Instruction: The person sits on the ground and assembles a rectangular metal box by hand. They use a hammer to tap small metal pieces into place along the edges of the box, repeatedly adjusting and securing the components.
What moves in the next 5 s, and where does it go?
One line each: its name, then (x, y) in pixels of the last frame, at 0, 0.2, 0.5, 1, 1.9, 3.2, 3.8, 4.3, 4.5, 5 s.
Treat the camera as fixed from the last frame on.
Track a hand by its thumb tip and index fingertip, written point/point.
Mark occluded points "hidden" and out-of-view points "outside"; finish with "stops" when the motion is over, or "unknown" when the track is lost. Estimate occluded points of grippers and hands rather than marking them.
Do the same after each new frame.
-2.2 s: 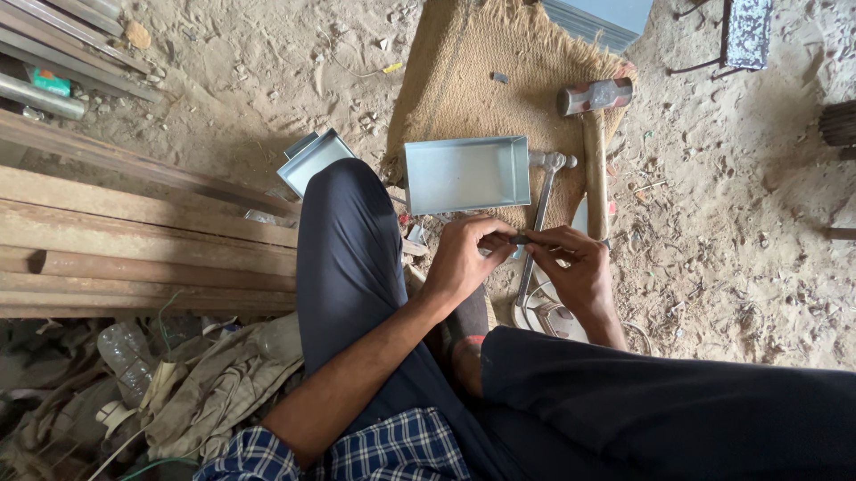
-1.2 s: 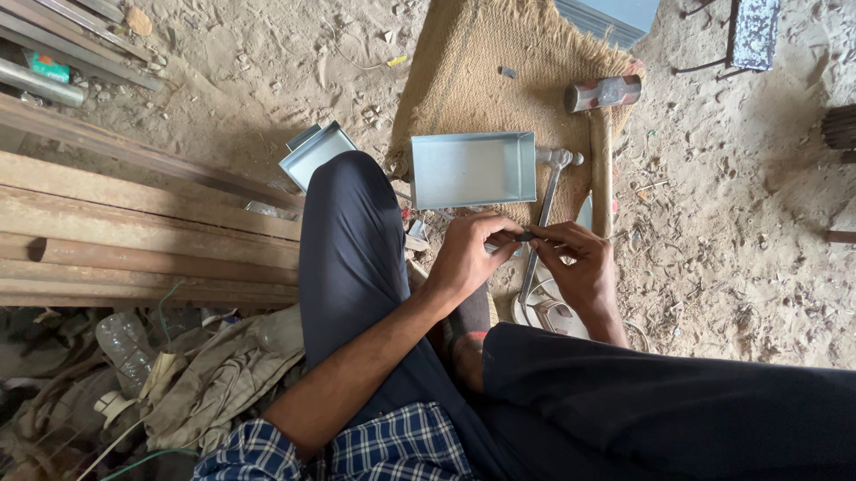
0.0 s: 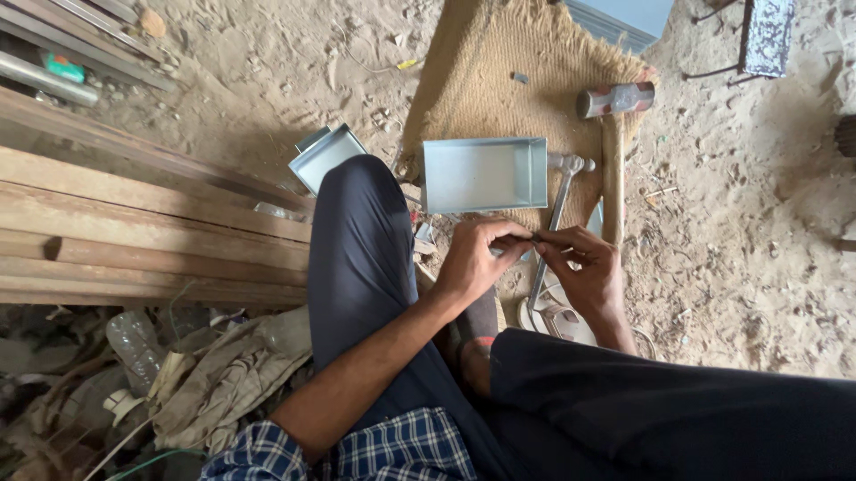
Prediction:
right hand: (541, 247)/(540, 232) (540, 248)/(538, 238) (539, 252)/(542, 246) (540, 250)/(541, 246) (541, 250)/(541, 245) (539, 249)/(539, 242) (542, 249)/(538, 245) (543, 246)/(537, 244) stops

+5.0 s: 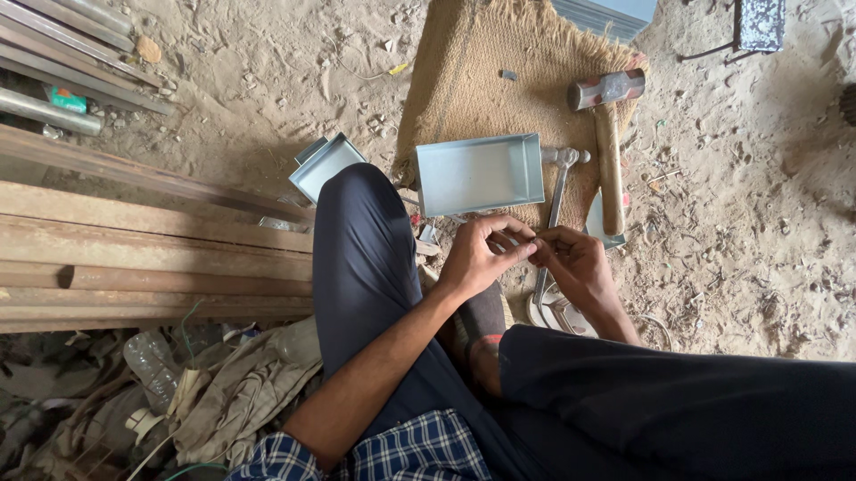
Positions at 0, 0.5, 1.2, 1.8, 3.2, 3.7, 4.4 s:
left hand: (533, 250)/(532, 240) (525, 238)/(528, 232) (523, 241)/(527, 234) (524, 247)/(524, 240) (520, 237)/(523, 233) (519, 245)/(520, 236) (524, 252)/(517, 242)

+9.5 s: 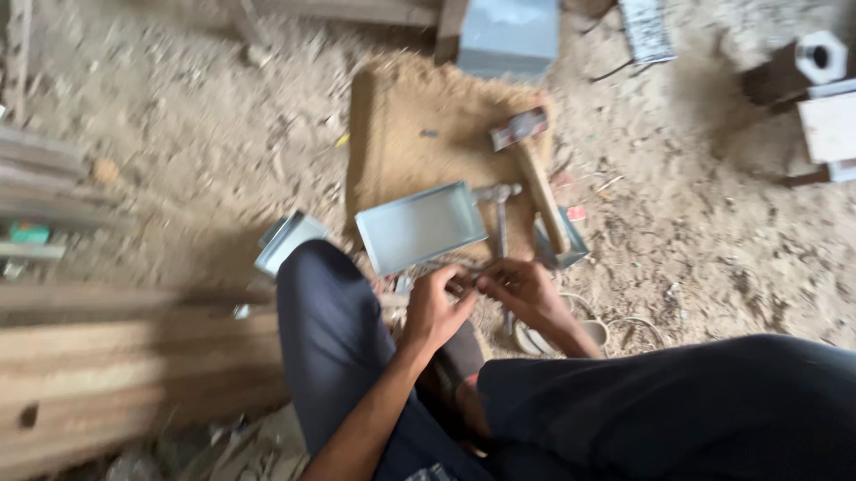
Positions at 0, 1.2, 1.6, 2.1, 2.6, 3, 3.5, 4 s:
left hand: (473, 292)/(467, 281) (463, 292)/(454, 292) (459, 288)/(455, 286) (467, 285)/(459, 280) (462, 289)/(458, 283) (467, 288)/(462, 283) (469, 287)/(461, 283) (455, 278)/(452, 274)

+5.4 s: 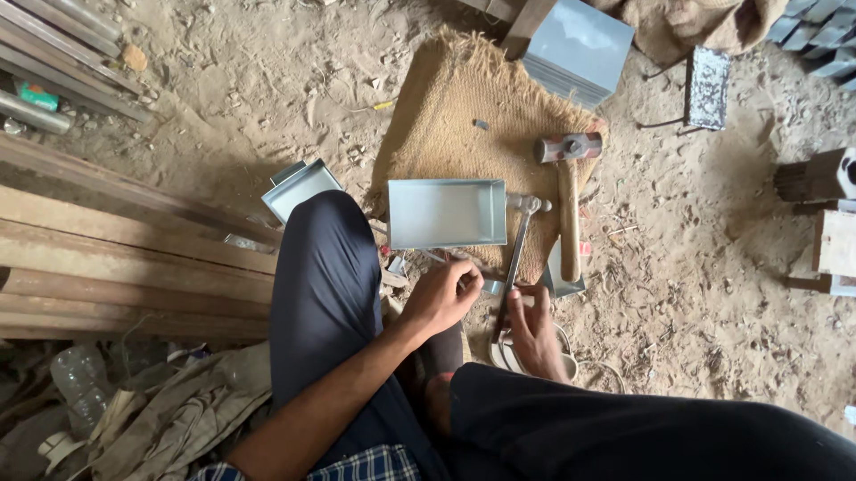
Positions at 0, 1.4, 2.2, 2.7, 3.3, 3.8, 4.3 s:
small ball-peen hammer with metal handle: (518, 249) (586, 210) (508, 236) stops
right hand: (518, 290)/(512, 297) (569, 263)/(555, 271) (507, 270)/(469, 295) (507, 270)/(473, 294) (507, 273)/(472, 280) stops

